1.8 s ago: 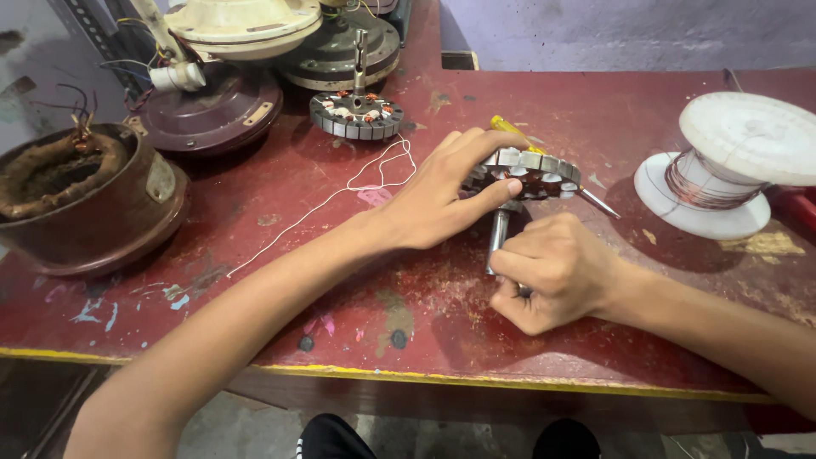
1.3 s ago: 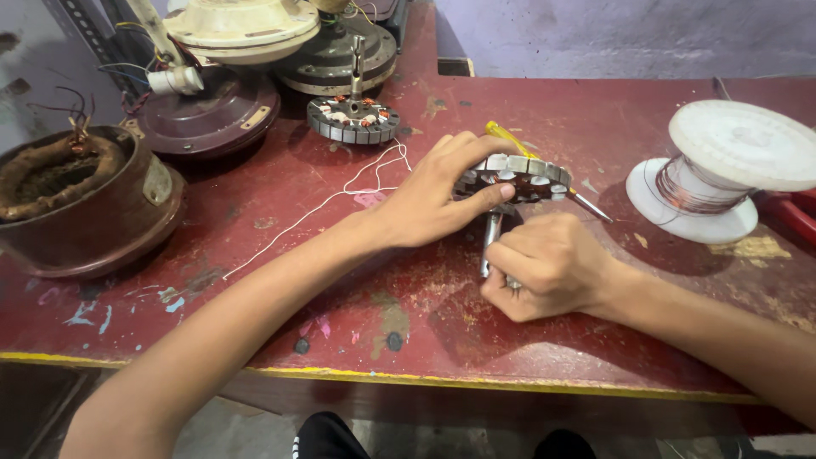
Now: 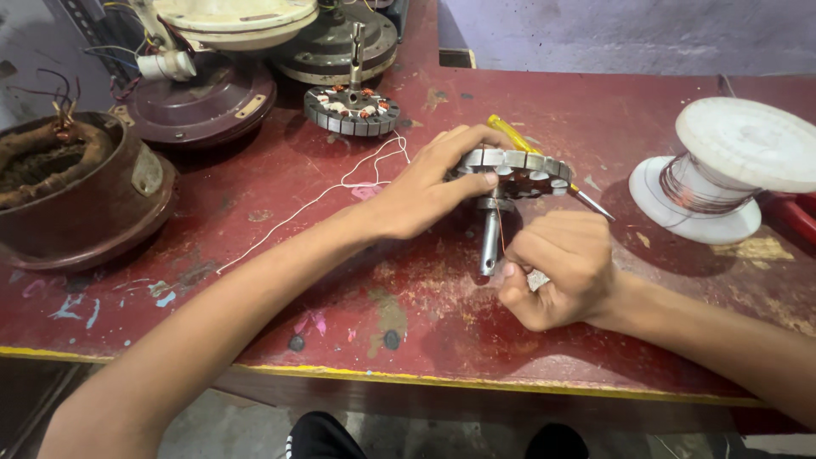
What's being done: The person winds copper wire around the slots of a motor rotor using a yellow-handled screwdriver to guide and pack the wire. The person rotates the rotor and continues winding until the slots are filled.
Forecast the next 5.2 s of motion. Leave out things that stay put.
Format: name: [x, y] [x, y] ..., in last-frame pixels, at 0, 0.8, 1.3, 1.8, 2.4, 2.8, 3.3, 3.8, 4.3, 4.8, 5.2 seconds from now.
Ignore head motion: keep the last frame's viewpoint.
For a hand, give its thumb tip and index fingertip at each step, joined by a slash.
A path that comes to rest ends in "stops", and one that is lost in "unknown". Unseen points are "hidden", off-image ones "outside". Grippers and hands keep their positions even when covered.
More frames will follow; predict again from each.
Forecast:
slotted motor rotor with steel shaft: [510, 177] [505, 175] [506, 175] [506, 176] [515, 195] [514, 193] [503, 174] [510, 171] stops
yellow-handled screwdriver: [527, 147] [527, 147] [527, 147] [527, 147] [527, 147] [527, 147] [527, 147] [527, 147] [521, 141] [736, 84] [705, 199]
thin copper wire: [501, 232] [470, 243] [478, 245] [482, 250] [470, 268] [487, 235] stops
left hand: [491, 187]/[506, 151] [506, 189]/[500, 153] [508, 187]/[497, 158] [504, 190]/[492, 160] [497, 205]/[497, 169] [488, 206]/[495, 168] [484, 183]/[486, 154] [484, 188]/[494, 153] [483, 183]/[487, 152] [499, 187]/[492, 143] [502, 189]/[506, 146]
right hand: [512, 265]/[525, 270] [464, 298]/[474, 296] [477, 329]/[495, 325] [476, 347]/[512, 335] [458, 368]/[482, 356] [534, 239]/[536, 240] [506, 183]/[526, 152] [597, 120]/[572, 107] [561, 188]/[571, 184] [718, 65]/[719, 50] [602, 185]/[622, 166]

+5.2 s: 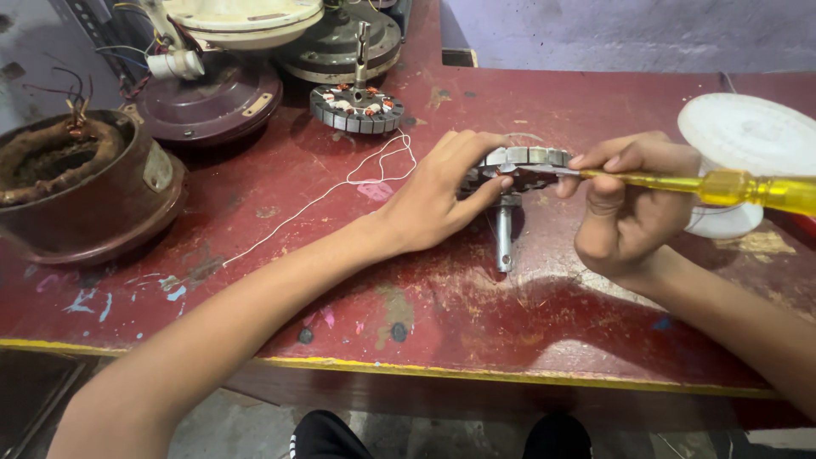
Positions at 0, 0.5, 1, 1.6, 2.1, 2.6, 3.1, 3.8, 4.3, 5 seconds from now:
slotted motor rotor with steel shaft: [515, 170] [518, 170] [519, 170] [516, 171] [513, 172] [524, 171] [528, 168] stops
yellow-handled screwdriver: [708, 187] [689, 197] [642, 252] [667, 175] [663, 189] [708, 153] [684, 73] [677, 91] [684, 101] [670, 98]
left hand: [506, 185]/[509, 143] [501, 179]/[503, 141] [503, 180]/[512, 138] [502, 183]/[511, 143] [499, 186]/[507, 141] [503, 180]/[506, 145] [513, 186]/[514, 135] [525, 198]/[522, 132] [522, 201]/[515, 135] [517, 200]/[518, 136]
right hand: [605, 180]/[625, 161] [581, 184]/[607, 168] [530, 196]/[542, 185] [551, 173]/[560, 167] [540, 179]/[545, 174] [631, 138]/[628, 133] [608, 97]/[597, 106] [592, 109]/[600, 114] [595, 110]/[600, 119] [591, 123]/[595, 112]

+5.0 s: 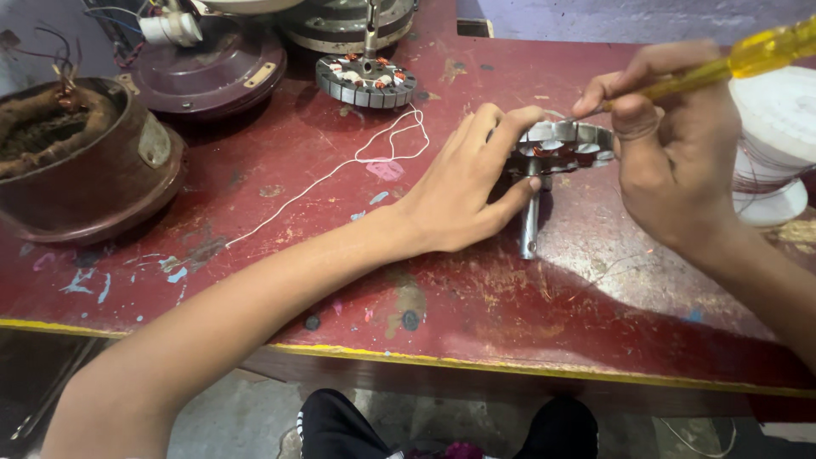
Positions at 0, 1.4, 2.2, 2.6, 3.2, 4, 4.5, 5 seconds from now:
yellow-handled screwdriver: [733, 65] [734, 68] [745, 59] [752, 137] [710, 223] [694, 247] [635, 297] [699, 193]
left hand: [534, 183]/[538, 113] [519, 185]/[528, 113] stops
right hand: [622, 98]/[626, 87] [627, 72]/[614, 93] [651, 76]/[628, 89] [644, 151]/[633, 137] [592, 179]/[586, 179] [576, 186]/[568, 188] [547, 201]/[548, 190] [572, 171]/[574, 158]

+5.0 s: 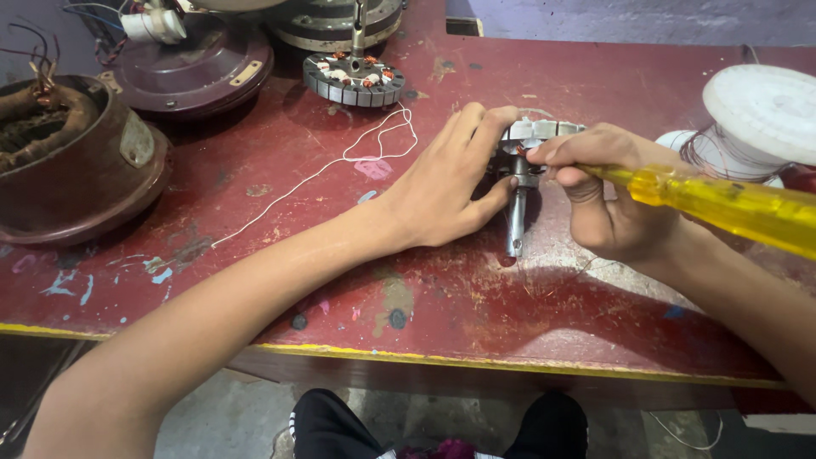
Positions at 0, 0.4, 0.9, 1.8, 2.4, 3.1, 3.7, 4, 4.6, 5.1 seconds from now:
yellow-handled screwdriver: [676, 191] [698, 147] [697, 140] [686, 149] [685, 139] [576, 89] [513, 107] stops
right hand: [559, 170]/[560, 156] [576, 148]/[567, 147] [578, 146]/[566, 149] [567, 150]/[560, 149] [562, 149]/[555, 147] [596, 141]/[595, 138] [594, 158]/[609, 153] [622, 79]/[611, 77] [516, 157]/[537, 120] [509, 167]/[532, 120]

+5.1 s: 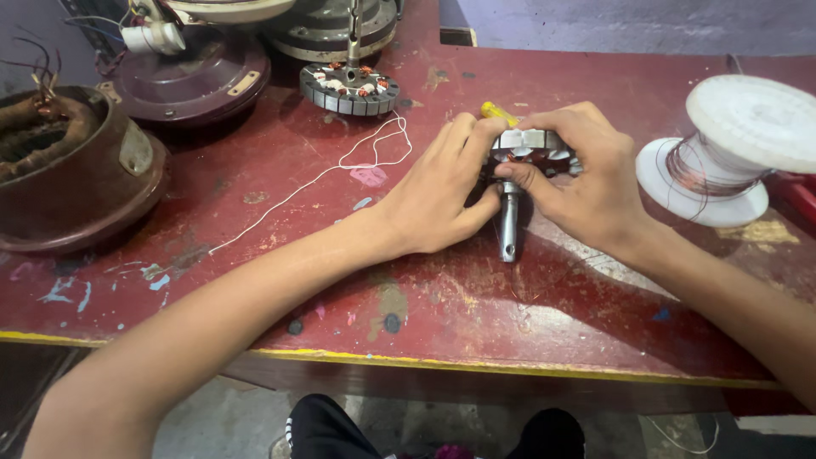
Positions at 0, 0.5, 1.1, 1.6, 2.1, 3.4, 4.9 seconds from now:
right hand: [502, 173]/[524, 127] [502, 166]/[523, 122] [502, 169]/[526, 127] [503, 172]/[524, 131] [500, 172]/[518, 125] [522, 167]/[521, 134] [519, 172]/[527, 131]

